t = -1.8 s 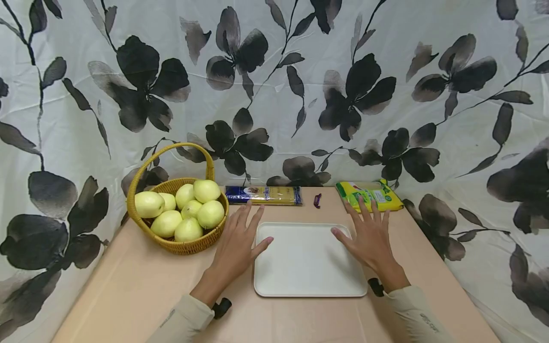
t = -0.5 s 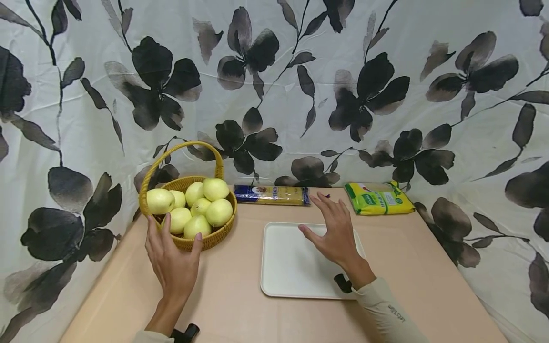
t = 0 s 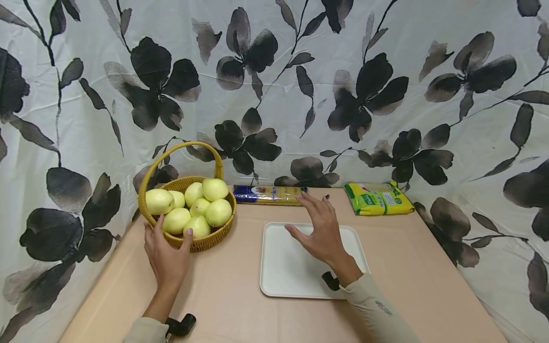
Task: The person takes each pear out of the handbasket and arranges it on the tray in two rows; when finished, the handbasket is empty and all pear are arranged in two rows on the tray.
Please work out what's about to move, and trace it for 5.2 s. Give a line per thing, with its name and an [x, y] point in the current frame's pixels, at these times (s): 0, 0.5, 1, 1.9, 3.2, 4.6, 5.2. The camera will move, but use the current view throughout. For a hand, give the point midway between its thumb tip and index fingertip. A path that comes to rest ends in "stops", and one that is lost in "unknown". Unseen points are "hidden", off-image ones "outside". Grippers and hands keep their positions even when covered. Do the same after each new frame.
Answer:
pale yellow-green pear: [219, 212] [219, 212] [219, 212] [218, 214] [224, 217] [273, 233] [274, 235]
right hand: [290, 213] [264, 210] [237, 208] [212, 210] [217, 215] [267, 229] [269, 230]

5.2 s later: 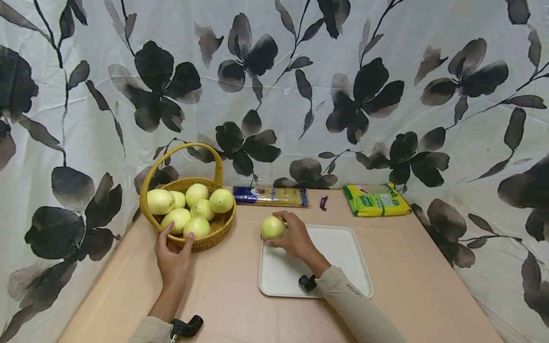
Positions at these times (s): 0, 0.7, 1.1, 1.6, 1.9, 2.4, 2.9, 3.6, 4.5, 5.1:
pale yellow-green pear: [221, 200] [221, 200] [221, 200] [221, 200] [221, 200] [221, 200] [233, 201] [269, 207] [309, 222] [299, 230]
right hand: [268, 230] [256, 216] [239, 209] [223, 199] [216, 197] [215, 199] [226, 200] [265, 206] [306, 222] [296, 231]

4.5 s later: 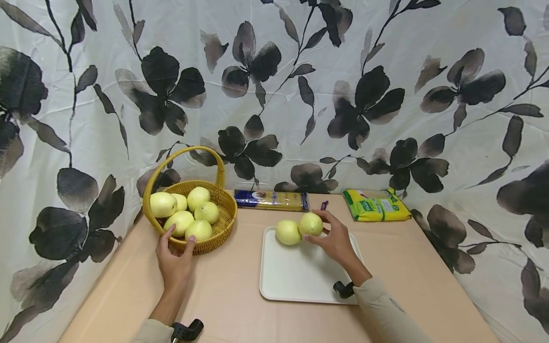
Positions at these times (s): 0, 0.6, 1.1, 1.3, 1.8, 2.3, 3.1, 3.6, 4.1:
pale yellow-green pear: [311, 226] [301, 234] [300, 236] [300, 234] stops
right hand: [307, 225] [297, 234] [300, 232] [300, 233] [297, 232] [299, 224] [257, 209] [223, 215] [198, 221]

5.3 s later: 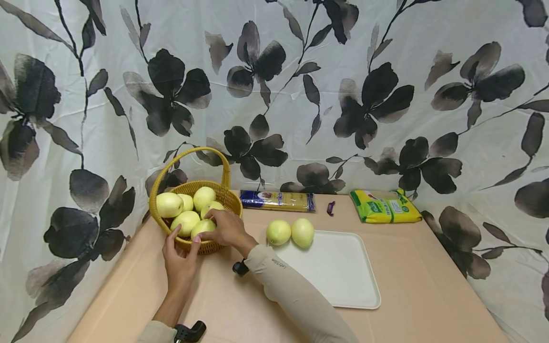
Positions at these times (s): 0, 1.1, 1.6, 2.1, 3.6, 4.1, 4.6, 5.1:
pale yellow-green pear: [204, 230] [211, 222] [227, 217] [252, 216] [324, 234] [326, 239] [326, 232] [326, 234]
right hand: [197, 230] [208, 216] [226, 212] [253, 211] [326, 229] [326, 232] [328, 224] [324, 228]

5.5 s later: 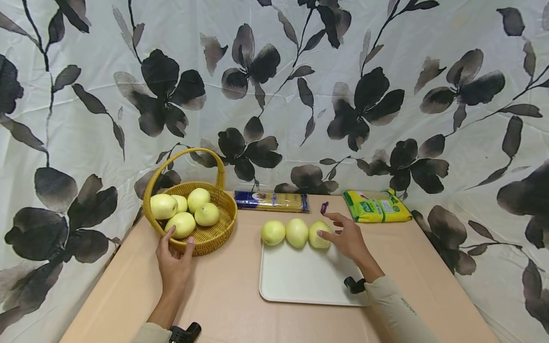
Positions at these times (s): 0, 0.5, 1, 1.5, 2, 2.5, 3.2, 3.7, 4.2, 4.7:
right hand: [320, 224] [307, 208] [278, 198] [249, 190] [221, 195] [205, 200] [198, 208] [196, 213] [195, 218] [196, 211]

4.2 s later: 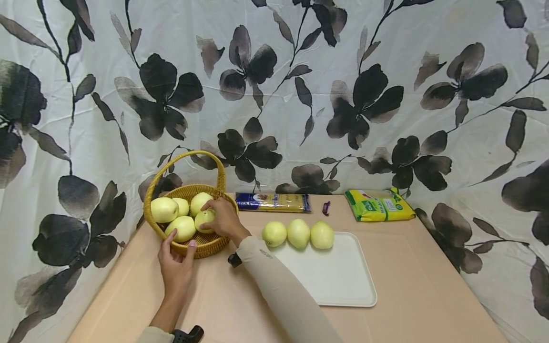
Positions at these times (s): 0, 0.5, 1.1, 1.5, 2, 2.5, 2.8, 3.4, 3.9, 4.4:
pale yellow-green pear: [206, 221] [203, 215] [203, 216] [210, 218] [222, 219] [235, 226] [246, 230] [274, 235] [295, 239] [317, 242]
right hand: [197, 220] [197, 213] [199, 212] [205, 213] [219, 215] [233, 222] [242, 226] [272, 229] [293, 234] [317, 236]

